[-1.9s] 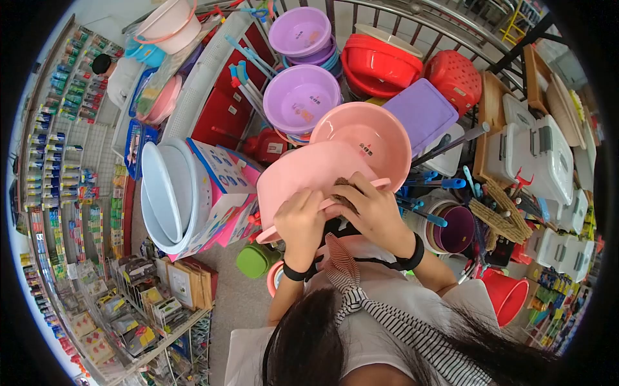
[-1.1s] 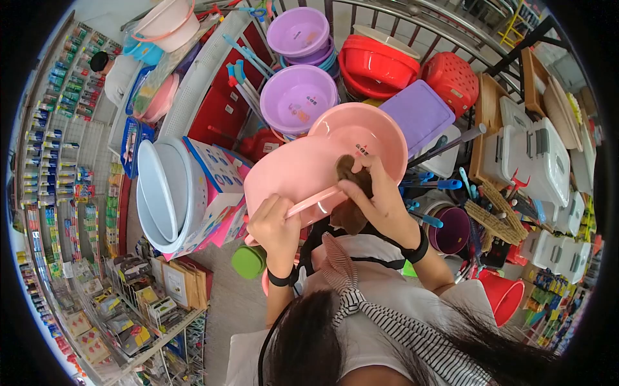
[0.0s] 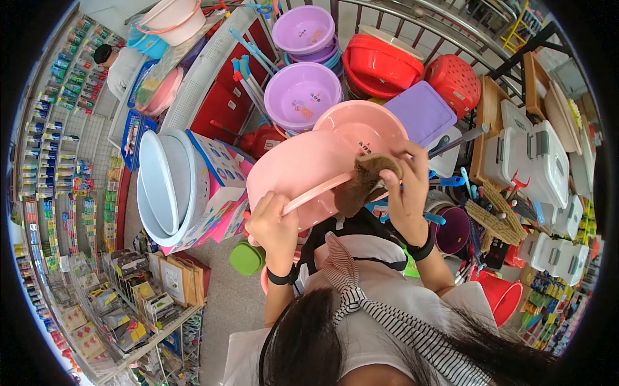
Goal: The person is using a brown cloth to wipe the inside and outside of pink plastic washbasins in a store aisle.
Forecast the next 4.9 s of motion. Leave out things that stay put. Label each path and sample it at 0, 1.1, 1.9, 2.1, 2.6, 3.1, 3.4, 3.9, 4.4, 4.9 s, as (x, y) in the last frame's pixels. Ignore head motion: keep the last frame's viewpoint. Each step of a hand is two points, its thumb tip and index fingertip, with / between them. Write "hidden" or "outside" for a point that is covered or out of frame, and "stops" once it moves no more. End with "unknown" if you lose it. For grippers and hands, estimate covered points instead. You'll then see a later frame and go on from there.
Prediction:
pink plastic washbasin: (302, 176) (290, 175) (310, 171) (315, 169) (310, 163) (312, 166) (309, 162) (311, 166) (311, 158) (318, 161)
brown cloth: (364, 181) (335, 192) (356, 198) (343, 199) (363, 191) (337, 203) (361, 196) (341, 203) (361, 199) (346, 198)
left hand: (288, 199)/(284, 206) (290, 204)/(287, 210) (283, 204)/(276, 207) (295, 196)/(292, 199) (279, 203)/(274, 208) (313, 201)/(310, 204) (280, 199)/(277, 206) (310, 200)/(312, 193) (276, 196)/(272, 197) (325, 194)/(324, 190)
right hand: (377, 169)/(383, 156) (339, 213)/(335, 185) (358, 202)/(357, 185) (345, 205)/(346, 184) (359, 201)/(360, 178) (339, 213)/(339, 189) (358, 205)/(359, 182) (344, 209)/(345, 189) (357, 206)/(359, 184) (349, 203)/(349, 181)

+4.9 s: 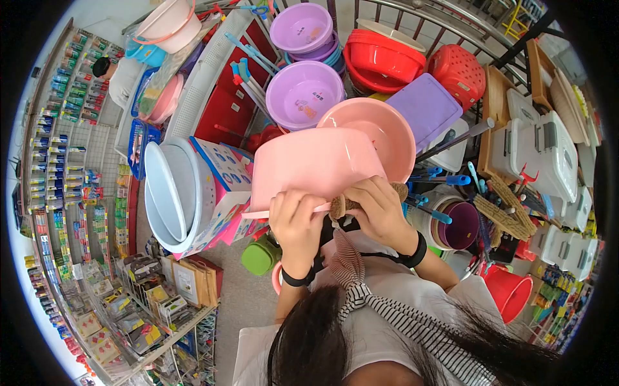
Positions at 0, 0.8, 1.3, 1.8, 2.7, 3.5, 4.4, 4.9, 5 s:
pink plastic washbasin: (315, 170) (316, 168) (305, 169) (306, 167) (311, 162) (312, 167) (319, 167) (298, 167) (296, 163)
brown cloth: (344, 206) (340, 204) (345, 204) (335, 204) (358, 201) (355, 204) (360, 198) (335, 221) (341, 219)
left hand: (324, 202)/(322, 199) (321, 199)/(322, 197) (268, 205)/(261, 200) (303, 204)/(294, 201) (288, 201)/(282, 202) (306, 207)/(298, 210) (316, 204)/(319, 207) (308, 196)/(308, 182) (302, 193)/(301, 178)
right hand: (349, 210)/(347, 189) (346, 210)/(344, 188) (350, 212)/(352, 191) (340, 211)/(338, 190) (357, 207)/(357, 186) (355, 210)/(354, 188) (359, 200)/(365, 179) (343, 222)/(340, 205) (353, 219)/(342, 203)

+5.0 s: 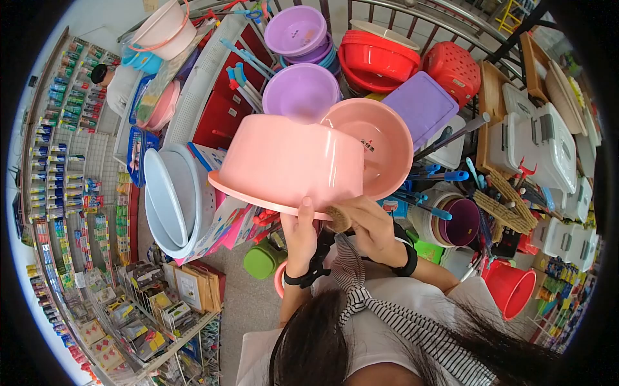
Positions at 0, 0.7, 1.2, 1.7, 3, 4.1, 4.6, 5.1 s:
pink plastic washbasin: (292, 165) (283, 169) (279, 165) (286, 165) (296, 155) (301, 152) (302, 147) (310, 134)
brown cloth: (339, 219) (382, 167) (332, 165) (363, 184) (364, 203) (375, 175) (350, 167) (356, 169)
left hand: (300, 194)/(298, 179) (277, 205)/(260, 185) (279, 201)/(272, 187) (283, 197)/(272, 181) (269, 224)/(280, 185) (314, 213)/(293, 197) (314, 214)/(303, 203) (307, 217)/(312, 201)
right hand: (351, 219)/(339, 203) (363, 166)/(355, 147) (332, 176)/(322, 161) (322, 205)/(315, 197) (306, 232)/(297, 216) (323, 191)/(310, 174) (328, 153)/(321, 137) (326, 168)/(336, 155)

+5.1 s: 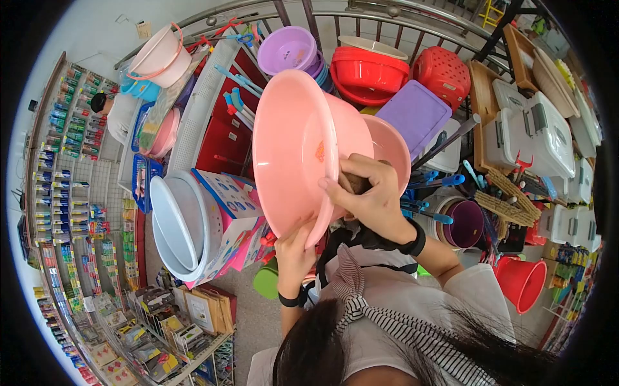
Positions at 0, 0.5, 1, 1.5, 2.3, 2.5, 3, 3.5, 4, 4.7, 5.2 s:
pink plastic washbasin: (308, 156) (316, 164) (313, 163) (305, 165) (304, 168) (301, 170) (312, 157) (317, 122) (287, 120) (319, 189) (340, 203)
brown cloth: (352, 185) (377, 191) (377, 176) (368, 190) (372, 201) (372, 194) (429, 169) hidden hidden (444, 164) (381, 196)
left hand: (311, 234)/(315, 218) (322, 220)/(310, 206) (327, 219)/(313, 207) (316, 226)/(311, 209) (325, 235)/(331, 212) (324, 237)/(330, 214) (328, 249)/(340, 234) (277, 207)/(260, 192) (292, 221)/(265, 202) (274, 242)/(261, 214) (289, 235)/(288, 210)
right hand: (324, 187)/(332, 175) (361, 182)/(355, 166) (336, 200)/(328, 171) (367, 181)/(361, 160) (368, 185)/(357, 175) (363, 203)/(349, 198) (425, 132)/(408, 133) (394, 174)/(398, 153) (353, 214)/(358, 195) (475, 189)/(491, 138) (370, 203)/(350, 185)

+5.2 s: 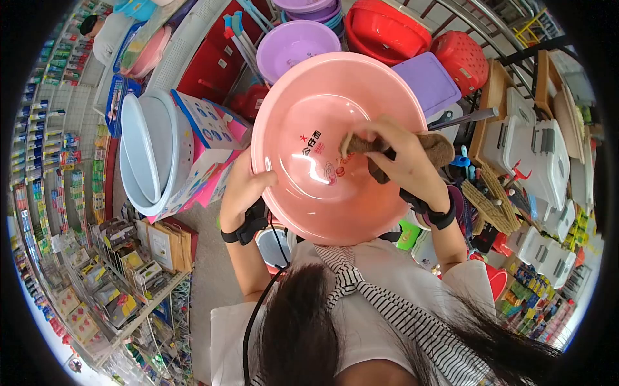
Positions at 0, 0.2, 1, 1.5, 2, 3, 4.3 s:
pink plastic washbasin: (339, 148) (337, 148) (348, 150) (351, 151) (350, 154) (345, 151) (351, 150)
brown cloth: (392, 152) (393, 155) (386, 158) (378, 163) (367, 172) (338, 119) (318, 102)
left hand: (272, 174)/(275, 144) (273, 177)/(276, 146) (288, 177)/(292, 145) (291, 175)/(293, 143) (291, 175)/(295, 142) (286, 179)/(289, 149) (294, 187)/(291, 156)
right hand: (376, 157)/(359, 130) (377, 175)/(360, 156) (347, 182)/(348, 182) (325, 197)/(324, 180) (347, 192)/(350, 187) (319, 115)/(321, 101) (323, 110)/(329, 74)

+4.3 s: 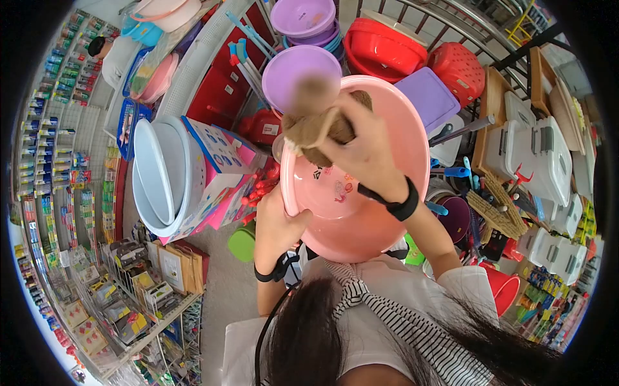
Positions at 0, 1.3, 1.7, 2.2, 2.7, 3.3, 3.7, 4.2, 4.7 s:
brown cloth: (321, 127) (330, 119) (341, 158) (359, 149) (363, 220) (329, 193) (335, 151) (338, 146) (343, 147)
right hand: (326, 135)/(330, 102) (323, 138)/(324, 111) (306, 177)/(303, 159) (353, 133)/(350, 125) (359, 213)/(352, 210) (317, 190)/(306, 178) (337, 147)/(331, 133) (323, 153)/(318, 142) (340, 142)/(335, 130)

